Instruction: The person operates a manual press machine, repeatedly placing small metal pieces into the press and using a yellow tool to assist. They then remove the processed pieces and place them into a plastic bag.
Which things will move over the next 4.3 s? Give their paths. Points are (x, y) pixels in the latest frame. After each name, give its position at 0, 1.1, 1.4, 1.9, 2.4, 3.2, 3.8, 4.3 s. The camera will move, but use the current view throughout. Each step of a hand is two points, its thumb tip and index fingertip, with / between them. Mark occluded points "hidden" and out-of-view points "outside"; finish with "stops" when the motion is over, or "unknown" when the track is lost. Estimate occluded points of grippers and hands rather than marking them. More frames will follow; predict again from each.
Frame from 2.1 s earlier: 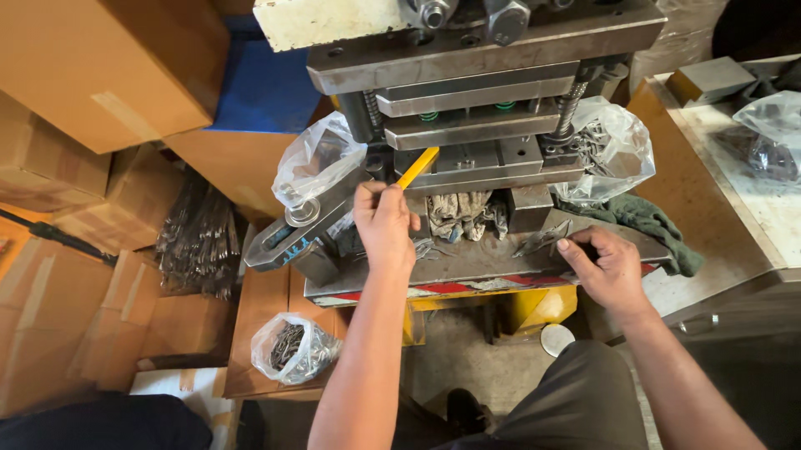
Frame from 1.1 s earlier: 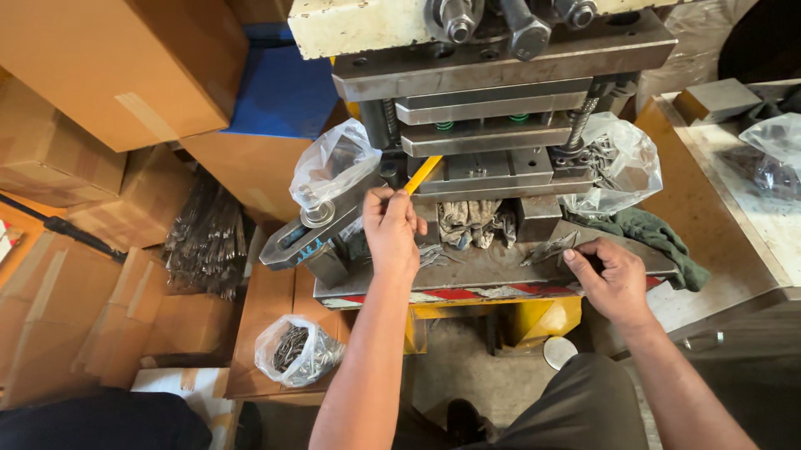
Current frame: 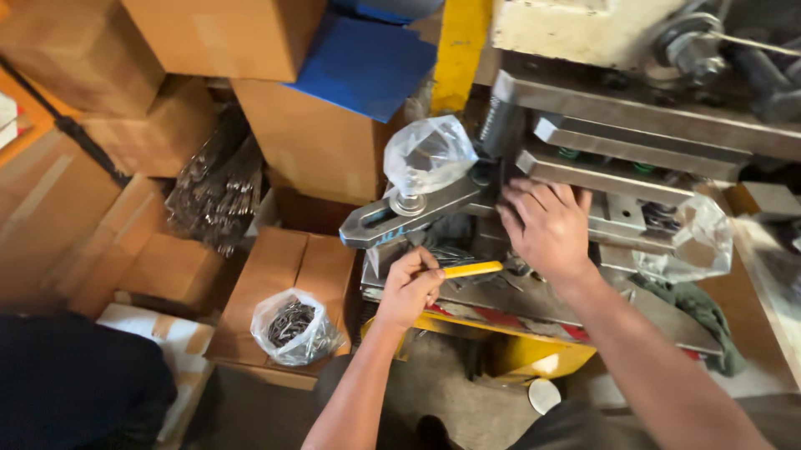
right hand: (500, 207)/(507, 188) (502, 213)/(530, 170) (520, 209)/(524, 205) (517, 214)/(530, 185) (512, 211)/(532, 147) (517, 214)/(546, 156) (520, 280)/(522, 275) (520, 276)/(526, 272)

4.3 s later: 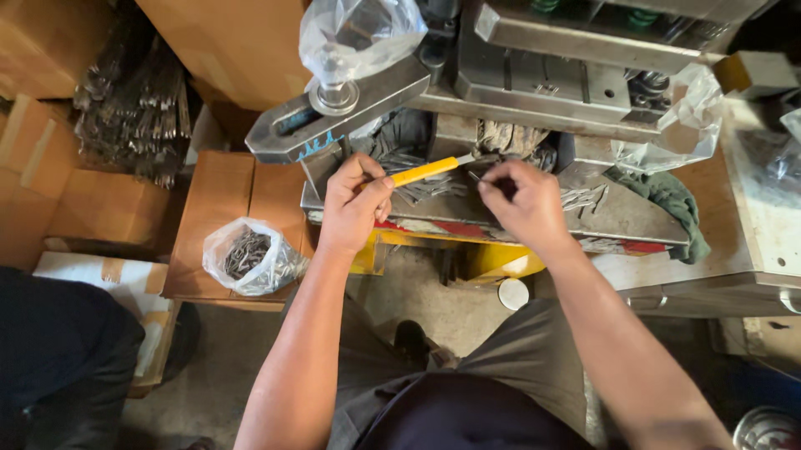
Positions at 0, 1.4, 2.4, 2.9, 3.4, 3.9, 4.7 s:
yellow utility knife: (423, 171) (413, 169) (408, 170) (411, 166) (413, 167) (413, 165) (525, 102)
small thin metal strip: (477, 177) hidden hidden hidden hidden (540, 75) hidden
left hand: (388, 181)/(379, 182) (386, 176)/(377, 181) (386, 179)/(376, 185) (385, 177)/(374, 182) (384, 176)/(375, 180) (386, 175)/(376, 178) (493, 124)/(485, 126)
right hand: (483, 184)/(489, 178) (477, 100)/(515, 33) (480, 97)/(522, 20) (494, 102)/(530, 10) (479, 106)/(523, 8) (496, 189)/(508, 159) (554, 203)/(553, 212)

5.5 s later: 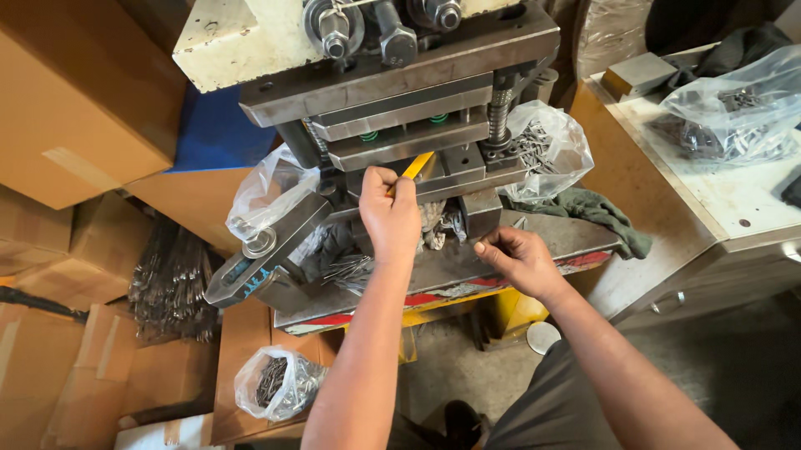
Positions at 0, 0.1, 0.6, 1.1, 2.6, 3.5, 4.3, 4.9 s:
yellow utility knife: (414, 169) (417, 168) (398, 177) (407, 171) (361, 266) stops
left hand: (404, 178)/(400, 185) (408, 177)/(403, 185) (384, 189)/(380, 195) (397, 180)/(391, 184) (335, 284)/(329, 286) stops
right hand: (480, 249)/(485, 253) (480, 248)/(485, 253) (479, 251)/(484, 253) (480, 247)/(485, 252) (425, 206)/(450, 149) (556, 143)/(559, 133) (457, 183)/(451, 178) (440, 195)/(440, 164)

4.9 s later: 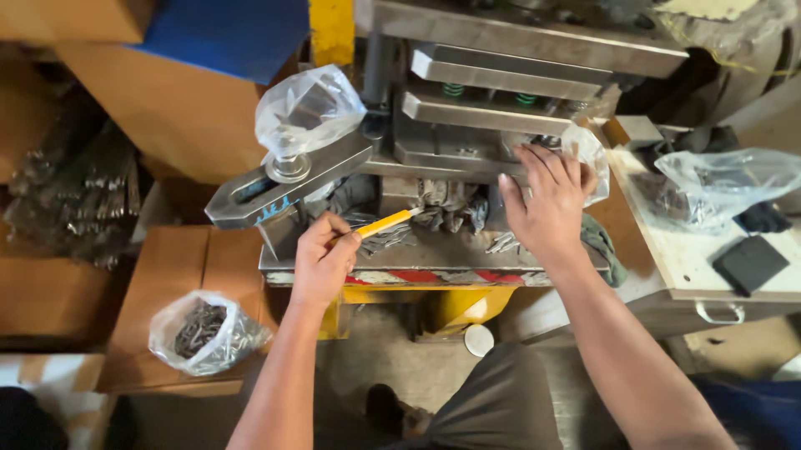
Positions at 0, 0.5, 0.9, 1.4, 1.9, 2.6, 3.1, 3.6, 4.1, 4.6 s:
small thin metal strip: hidden hidden hidden hidden hidden hidden (572, 241) (553, 245) (543, 192) hidden
right hand: (503, 178)/(518, 148) (472, 158)/(502, 115) (462, 160)/(506, 121) (475, 174)/(497, 131) (551, 244)/(553, 230) (534, 247)/(547, 225) (565, 241)/(568, 242) (566, 252)/(567, 240) (522, 173)/(523, 164) (446, 147)/(482, 105)

